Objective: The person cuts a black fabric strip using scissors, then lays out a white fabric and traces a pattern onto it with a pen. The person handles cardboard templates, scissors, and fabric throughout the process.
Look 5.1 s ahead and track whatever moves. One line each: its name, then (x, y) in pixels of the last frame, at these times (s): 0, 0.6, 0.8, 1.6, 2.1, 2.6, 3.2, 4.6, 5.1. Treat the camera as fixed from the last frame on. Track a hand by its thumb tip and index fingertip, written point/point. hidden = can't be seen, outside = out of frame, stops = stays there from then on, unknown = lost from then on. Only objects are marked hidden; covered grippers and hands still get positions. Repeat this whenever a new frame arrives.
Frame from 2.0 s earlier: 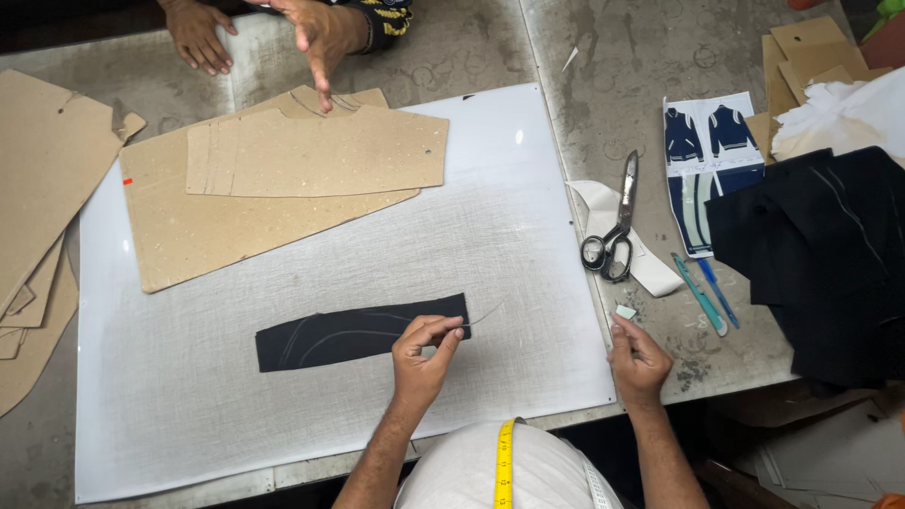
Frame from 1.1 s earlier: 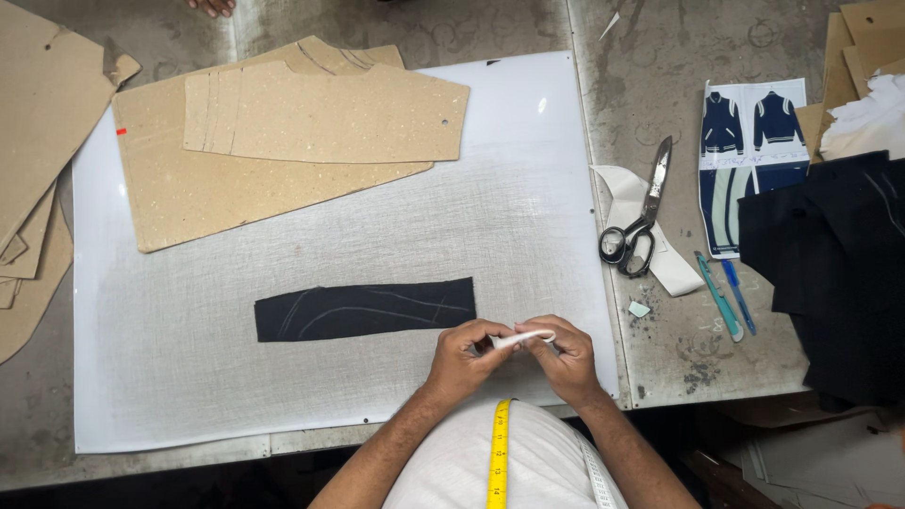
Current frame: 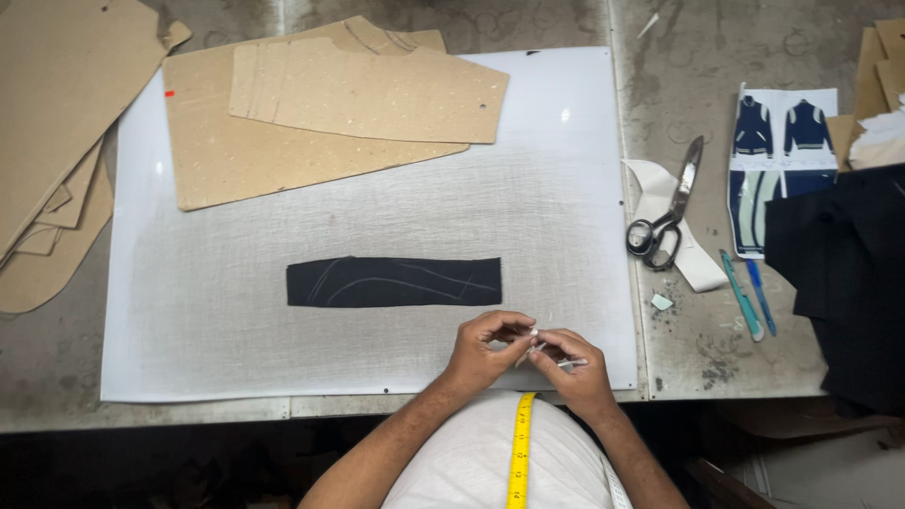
black fabric strip with chalk lines: (394, 281) (394, 281) (394, 281) (394, 281) (394, 281) (423, 262) (417, 273) (445, 249) (446, 252)
black-handled tailor's scissors: (672, 215) (672, 215) (672, 215) (672, 215) (672, 215) (672, 215) (672, 215) (678, 256) (519, 369)
curved white pattern piece: (670, 230) (670, 230) (670, 230) (670, 230) (670, 230) (670, 230) (670, 230) (707, 206) (753, 180)
small folded white strip: (544, 346) (514, 344) (491, 357) (577, 308) (682, 400) hidden hidden hidden hidden
left hand: (530, 338)/(532, 321) (501, 342)/(502, 337) (485, 347)/(486, 341) (422, 303)/(426, 291) (401, 269)/(405, 258) (370, 265)/(354, 238) (363, 273)/(360, 266) (492, 266)/(492, 244) (486, 240)/(481, 234)
right hand: (533, 356)/(533, 335) (509, 360)/(514, 325) (480, 362)/(474, 347) (581, 315)/(571, 296) (663, 404)/(686, 389) (567, 300)/(570, 284) (505, 278)/(513, 268) (644, 292)/(647, 290) (512, 398)/(515, 422)

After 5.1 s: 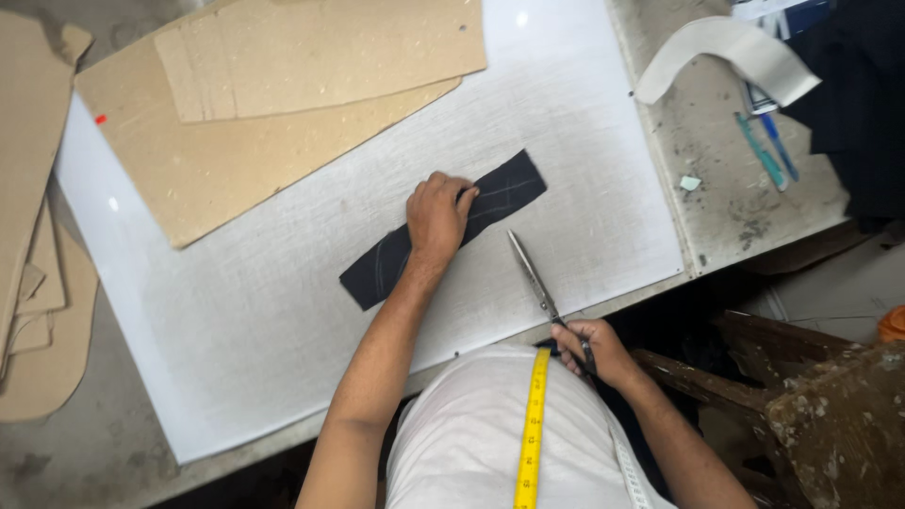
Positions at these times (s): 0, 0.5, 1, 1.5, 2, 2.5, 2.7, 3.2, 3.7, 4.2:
black-handled tailor's scissors: (552, 311) (628, 259) (649, 210) (675, 187) (675, 187) (675, 187) (675, 187) (675, 187) (654, 192) (639, 196)
curved white pattern piece: (724, 38) (724, 38) (734, 57) (715, 78) (690, 60) (686, 68) (681, 68) (687, 81) (657, 127) (657, 127)
teal pen-like tool: (761, 151) (761, 151) (761, 151) (761, 151) (774, 157) (747, 103) (735, 87) (725, 111) (688, 164) (688, 164)
left hand: (476, 194)/(468, 190) (515, 187)/(512, 158) (681, 57)/outside (701, 78)/(729, 68) (699, 112)/(696, 72) (708, 117)/(691, 76) (705, 114)/(681, 89) (693, 106)/(683, 83) (509, 260)/(518, 249) (501, 304)/(507, 292)
right hand: (551, 337)/(560, 358) (610, 284)/(611, 306) (633, 242)/(649, 241) (756, 185)/(775, 165) (777, 172)/(782, 154) (759, 115)/(734, 141) (746, 97)/(732, 136) (728, 129)/(745, 108) (637, 255)/(644, 235) (628, 243)/(647, 230)

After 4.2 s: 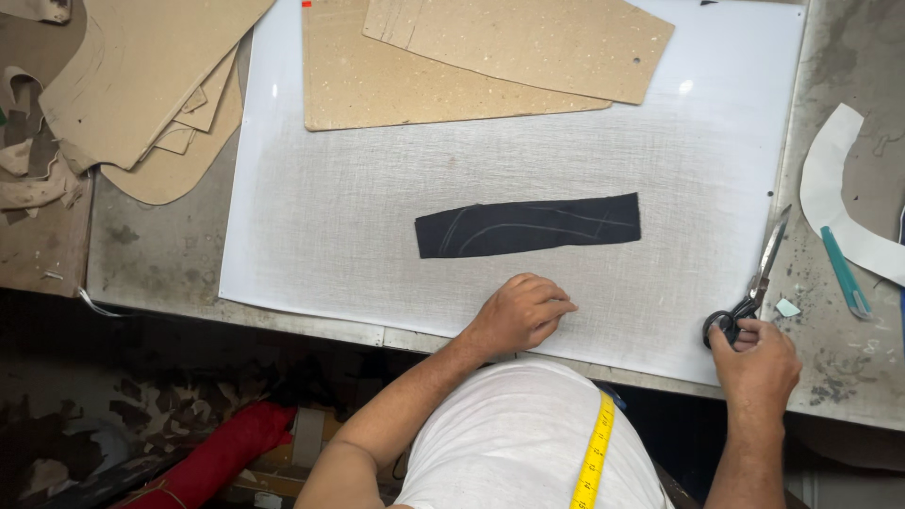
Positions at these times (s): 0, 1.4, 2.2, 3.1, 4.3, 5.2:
black fabric strip with chalk lines: (529, 226) (496, 249) (490, 242) (491, 241) (493, 243) (476, 239)
black-handled tailor's scissors: (754, 294) (546, 344) (552, 305) (548, 301) (557, 292) (574, 345)
left hand: (559, 316)/(571, 309) (544, 262)/(544, 255) (538, 264)/(538, 254) (538, 264)/(538, 255) (539, 267)/(540, 258) (404, 258)/(390, 255)
right hand: (713, 334)/(740, 332) (549, 362)/(520, 384) (551, 316)/(522, 342) (545, 313)/(520, 342) (554, 302)/(531, 334) (570, 366)/(564, 390)

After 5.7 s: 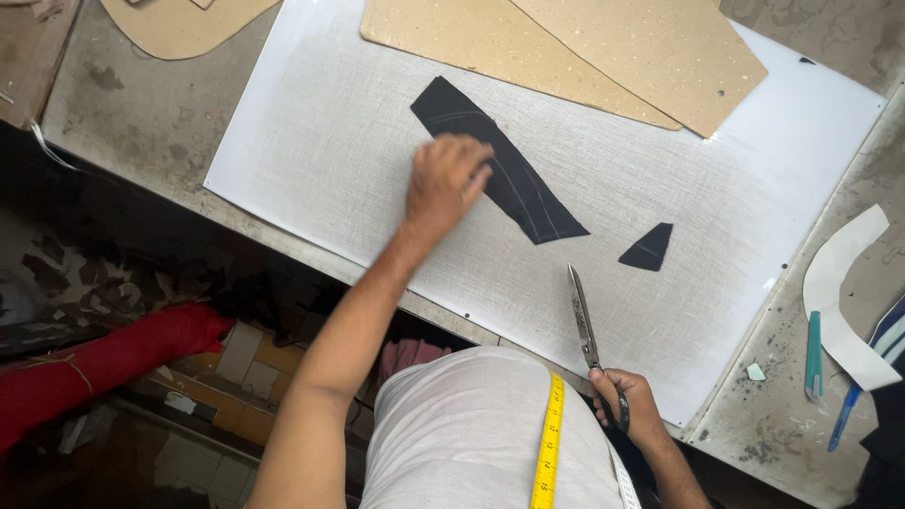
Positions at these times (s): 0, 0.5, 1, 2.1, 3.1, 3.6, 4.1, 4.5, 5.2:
black fabric strip with chalk lines: (495, 158) (498, 161) (484, 159) (483, 154) (481, 152) (480, 150) (503, 182) (502, 190) (510, 196)
black-handled tailor's scissors: (590, 351) (598, 339) (574, 292) (574, 276) (568, 256) (571, 251) (584, 301) (575, 294) (583, 298)
left hand: (489, 173)/(489, 147) (530, 254)/(531, 238) (536, 246)/(532, 230) (534, 241)/(537, 233) (538, 245)/(536, 239) (540, 244)/(539, 238) (541, 288)/(539, 281) (544, 300)/(542, 289) (544, 299)/(542, 292)
right hand: (591, 370)/(591, 395) (619, 345)/(603, 384) (579, 309)/(578, 341) (570, 294)/(581, 323) (565, 271)/(581, 304) (560, 275)/(579, 302) (578, 319)/(589, 349) (570, 315)/(576, 342) (580, 315)/(585, 343)

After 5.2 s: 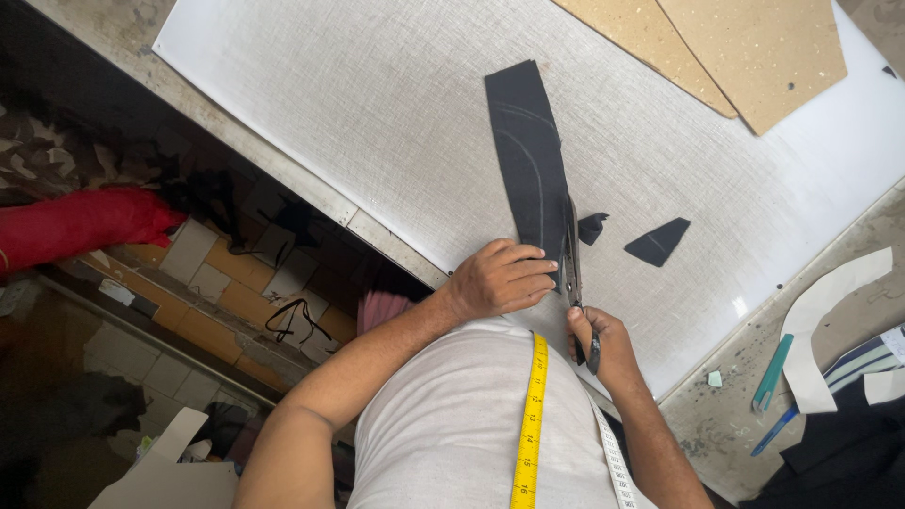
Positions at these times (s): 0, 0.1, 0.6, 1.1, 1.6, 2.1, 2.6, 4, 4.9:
black fabric strip with chalk lines: (532, 170) (531, 170) (529, 174) (533, 172) (532, 177) (533, 179) (528, 185) (560, 183) (592, 190)
black-handled tailor's scissors: (575, 290) (577, 291) (575, 279) (575, 278) (577, 264) (579, 266) (574, 252) (564, 277) (577, 271)
left hand: (546, 289)/(547, 282) (546, 292)/(547, 283) (546, 295)/(549, 285) (545, 294)/(548, 285) (548, 298)/(549, 289) (545, 298)/(546, 289) (532, 299)/(531, 293) (569, 193)/(576, 160) (592, 237)/(605, 158)
right hand: (571, 308)/(567, 335) (574, 312)/(567, 334) (565, 296)/(571, 328) (562, 300)/(568, 328) (571, 283)/(571, 312) (572, 289)/(575, 317) (569, 271)/(569, 300) (567, 318)/(541, 314) (583, 307)/(542, 293)

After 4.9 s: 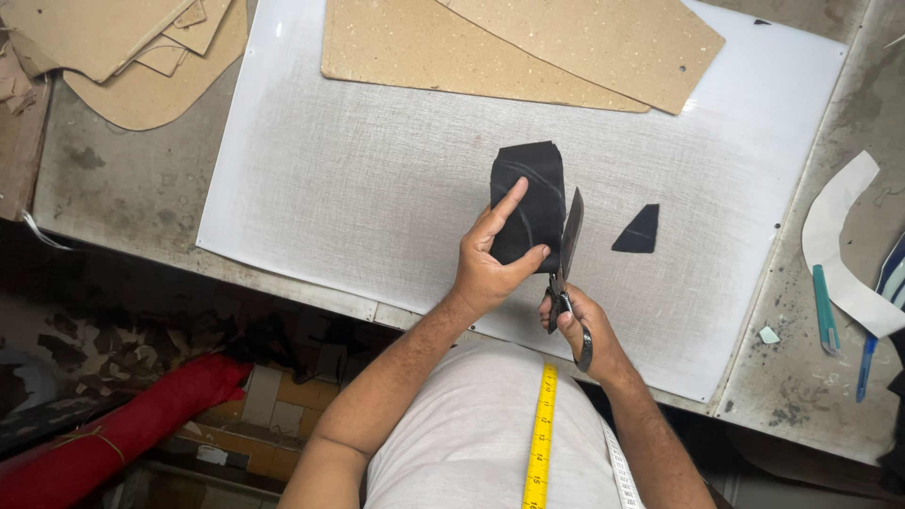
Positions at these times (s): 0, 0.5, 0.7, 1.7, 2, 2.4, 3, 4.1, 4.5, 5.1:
black fabric strip with chalk lines: (527, 212) (524, 216) (525, 216) (532, 221) (530, 221) (523, 224) (532, 218) (525, 231) (522, 236) (526, 251)
left hand: (546, 251)/(526, 184) (542, 251)/(521, 181) (539, 254)/(521, 183) (545, 260)/(528, 189) (542, 261)/(527, 189) (532, 249)/(526, 203) (537, 239)/(539, 214) (530, 246)/(533, 222) (524, 251)/(530, 225) (527, 269)/(540, 240)
right hand: (565, 315)/(542, 311) (562, 312)/(554, 323) (562, 313)/(558, 325) (558, 317)/(543, 317) (556, 313)/(555, 323) (558, 317)/(562, 328) (565, 322)/(549, 312) (561, 320)/(562, 325) (555, 319)/(568, 327) (562, 327)/(559, 318)

